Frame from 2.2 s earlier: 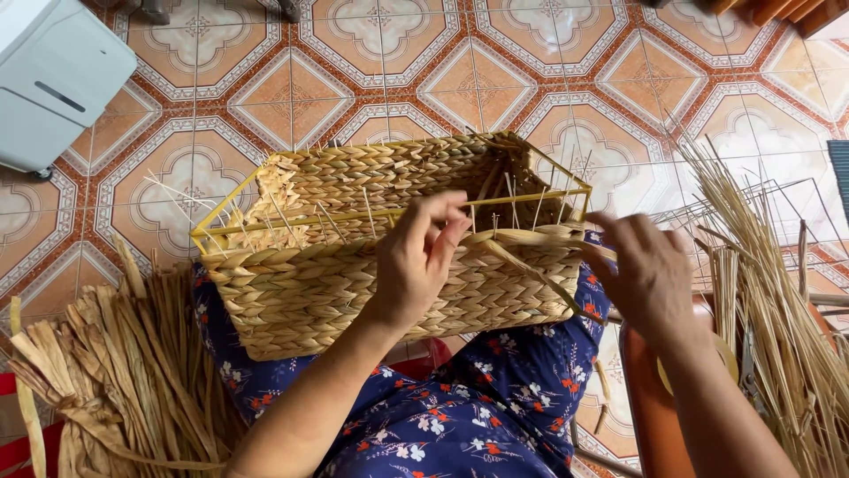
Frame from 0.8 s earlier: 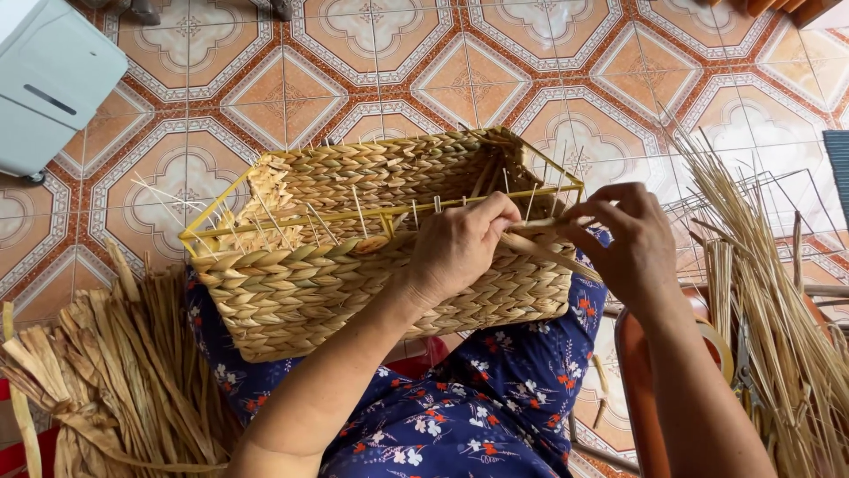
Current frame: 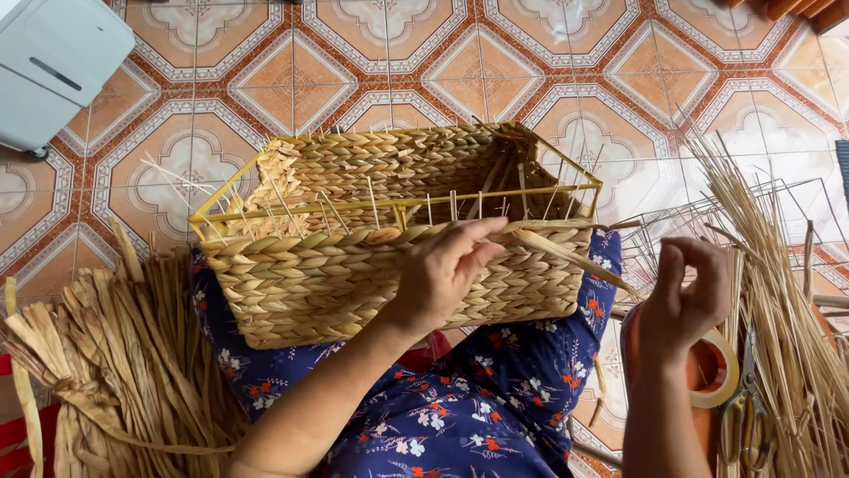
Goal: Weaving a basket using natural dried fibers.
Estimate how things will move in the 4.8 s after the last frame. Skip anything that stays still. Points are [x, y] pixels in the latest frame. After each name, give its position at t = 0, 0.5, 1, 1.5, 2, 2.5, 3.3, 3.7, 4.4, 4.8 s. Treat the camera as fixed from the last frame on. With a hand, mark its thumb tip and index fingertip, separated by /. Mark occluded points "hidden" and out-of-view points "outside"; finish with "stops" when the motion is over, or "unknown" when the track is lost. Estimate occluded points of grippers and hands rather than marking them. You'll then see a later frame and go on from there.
long tan dried fiber strand: hidden hidden hidden [50, 321] [513, 343] [571, 311] [662, 261] [622, 247] [694, 272] [598, 316]
left hand: [497, 247]/[496, 225] [445, 279]/[444, 255] [158, 341]/[151, 342] [81, 346]/[86, 343] [474, 357]/[472, 336] [512, 244]/[515, 220] [493, 260]/[499, 258] [511, 223]/[507, 216] [515, 226]/[509, 221] [540, 232]/[548, 222]
right hand: [663, 245]/[662, 244] [580, 265]/[578, 261] [595, 262]/[588, 261] [606, 265]/[607, 253] [600, 339]/[588, 324] unknown

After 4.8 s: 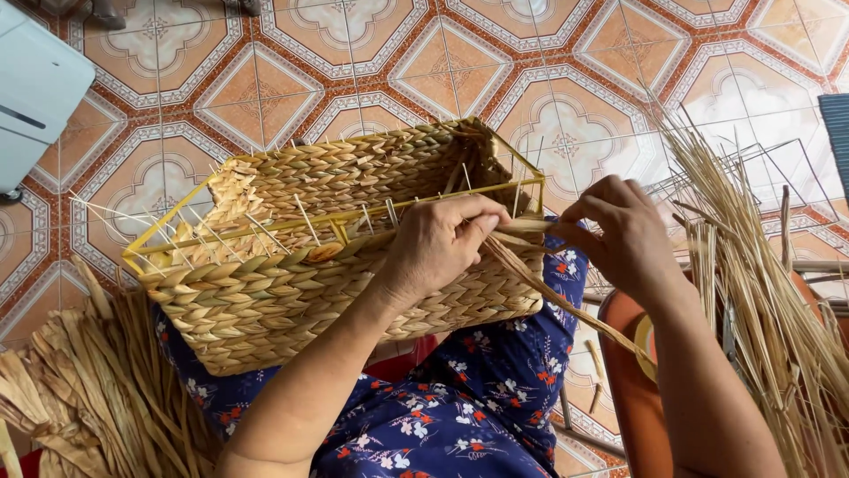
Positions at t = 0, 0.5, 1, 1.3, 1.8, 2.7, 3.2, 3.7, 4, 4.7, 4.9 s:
long tan dried fiber strand: [564, 303] [632, 274] [636, 168] [679, 216] [550, 304] [562, 205] [612, 160] [529, 187] [530, 179] [604, 192] [555, 212]
left hand: [499, 223]/[508, 212] [487, 226]/[489, 190] [505, 219]/[492, 221] [490, 220]/[502, 208] [517, 219]/[528, 205] [535, 253]/[523, 237] [527, 216]/[521, 205] [500, 212]/[507, 194] [498, 250]/[504, 233] [529, 217]/[539, 193] [525, 214]/[538, 195]
right hand: [556, 232]/[568, 219] [524, 272]/[539, 236] [527, 241]/[525, 223] [530, 217]/[531, 212] [545, 237]/[558, 207] [550, 212]/[553, 202] [552, 202]/[546, 180] [568, 188]/[571, 177] [564, 203]/[548, 196] [556, 240]/[569, 205] [564, 215]/[560, 201]

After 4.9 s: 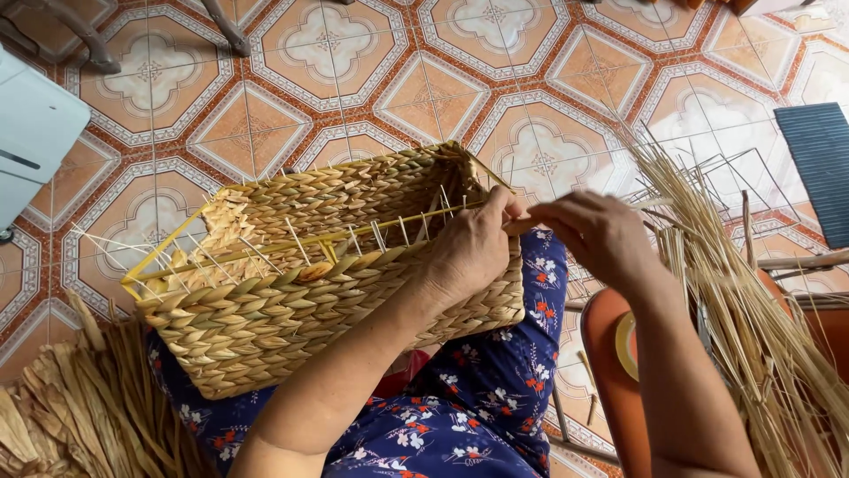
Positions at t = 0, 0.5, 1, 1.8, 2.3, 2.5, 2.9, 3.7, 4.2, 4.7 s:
woven basket with yellow wire frame: [334, 268] [327, 273] [352, 258] [338, 331] [272, 383] [262, 390] [248, 404] [244, 389] [263, 380] [265, 377]
long tan dried fiber strand: [531, 223] [549, 159] [509, 143] [318, 417] [307, 438] [314, 463] outside hidden hidden hidden
left hand: [501, 226]/[512, 207] [511, 193]/[511, 175] [278, 150]/[230, 142] [173, 426]/[158, 417] [191, 440]/[158, 437] [181, 448]/[159, 450] [165, 458]/[153, 458] [165, 457]/[166, 439] [196, 440]/[179, 434] [200, 452]/[206, 430]
right hand: [539, 225]/[534, 212] [538, 226]/[539, 211] [583, 217]/[546, 198] [515, 367]/[511, 321] [465, 402]/[475, 397] [316, 457]/[285, 443] outside outside [241, 436]/[211, 418] [313, 418]/[323, 396]

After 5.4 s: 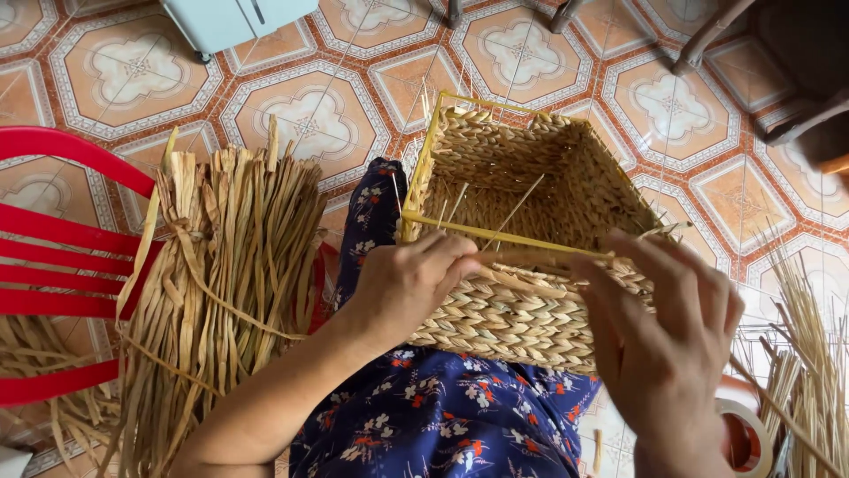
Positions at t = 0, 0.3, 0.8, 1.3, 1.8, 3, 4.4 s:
woven basket with yellow wire frame: [524, 235] [534, 237] [535, 232] [535, 231] [529, 231] [534, 230] [540, 228]
left hand: [475, 268]/[466, 245] [462, 261]/[458, 249] [472, 253]/[476, 245] [454, 240]/[457, 227] [490, 283]/[481, 262] [479, 265]/[477, 246] [475, 271]/[492, 263]
right hand: [569, 291]/[575, 275] [508, 265]/[505, 232] [507, 293]/[515, 267] [551, 308]/[562, 289] [600, 261]/[608, 248] [531, 209]/[525, 216] [533, 238]/[530, 212]

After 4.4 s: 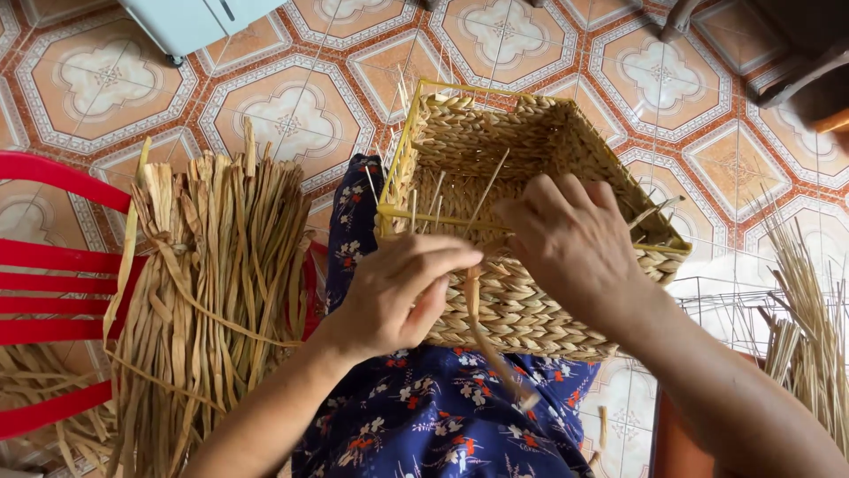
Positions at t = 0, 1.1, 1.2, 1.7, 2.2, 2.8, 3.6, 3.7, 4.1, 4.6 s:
woven basket with yellow wire frame: [517, 223] [518, 221] [518, 221] [503, 220] [501, 219] [500, 224] [511, 222] [509, 224] [509, 222] [498, 224]
left hand: [453, 273]/[470, 264] [452, 252]/[448, 232] [452, 249]/[448, 233] [438, 252]/[437, 241] [425, 267]/[419, 259] [373, 353]/[361, 343] [466, 279]/[462, 265] [458, 294]/[457, 275] [382, 261]/[366, 241] [380, 305]/[374, 282]
right hand: [512, 232]/[508, 206] [459, 243]/[443, 223] [458, 242]/[449, 214] [577, 189]/[575, 176] [614, 189]/[609, 184] [594, 209]/[588, 202] [475, 242]/[473, 226] [465, 245]/[461, 229] [463, 237]/[470, 230] [436, 265]/[434, 237]

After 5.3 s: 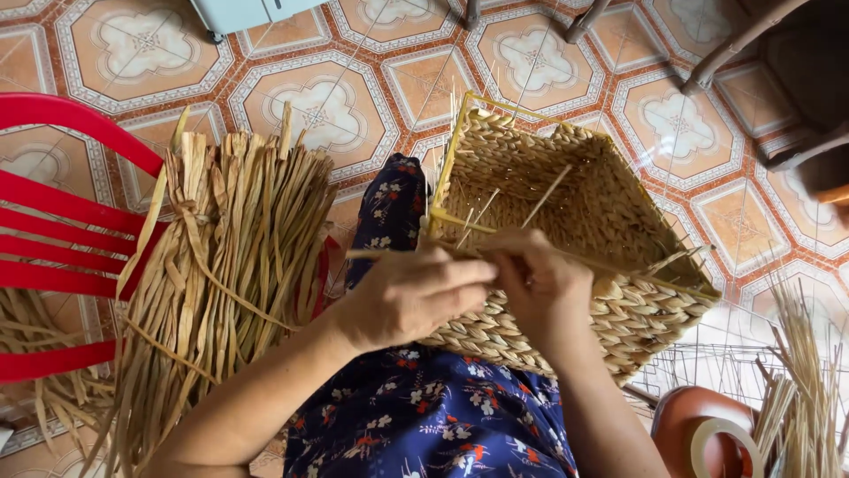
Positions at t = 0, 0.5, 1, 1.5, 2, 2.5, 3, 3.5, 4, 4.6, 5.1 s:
woven basket with yellow wire frame: [557, 242] [548, 238] [547, 230] [552, 232] [562, 232] [566, 233] [566, 225] [567, 226] [568, 234] [559, 240] [558, 235]
flat yellowish dried fiber strand: hidden hidden hidden [189, 233] [303, 259] [292, 293] [306, 265] [298, 248] [294, 268] [347, 275] [344, 348]
left hand: [482, 297]/[479, 287] [407, 236]/[395, 228] [260, 208]/[245, 205] [71, 18]/[79, 16] [449, 306]/[457, 277] [433, 275]/[432, 258] [467, 271]/[473, 248] [478, 254]/[478, 228] [468, 296]/[458, 236] [408, 229]/[434, 190] [449, 265]/[444, 241]
right hand: [494, 254]/[493, 241] [487, 249]/[490, 243] [569, 268]/[567, 266] [560, 272]/[561, 261] [488, 326]/[508, 312] [494, 253]/[505, 237] [495, 264]/[502, 257] [487, 279]/[494, 272] [491, 233]/[497, 224] [460, 244]/[466, 228] [462, 238]/[456, 222]

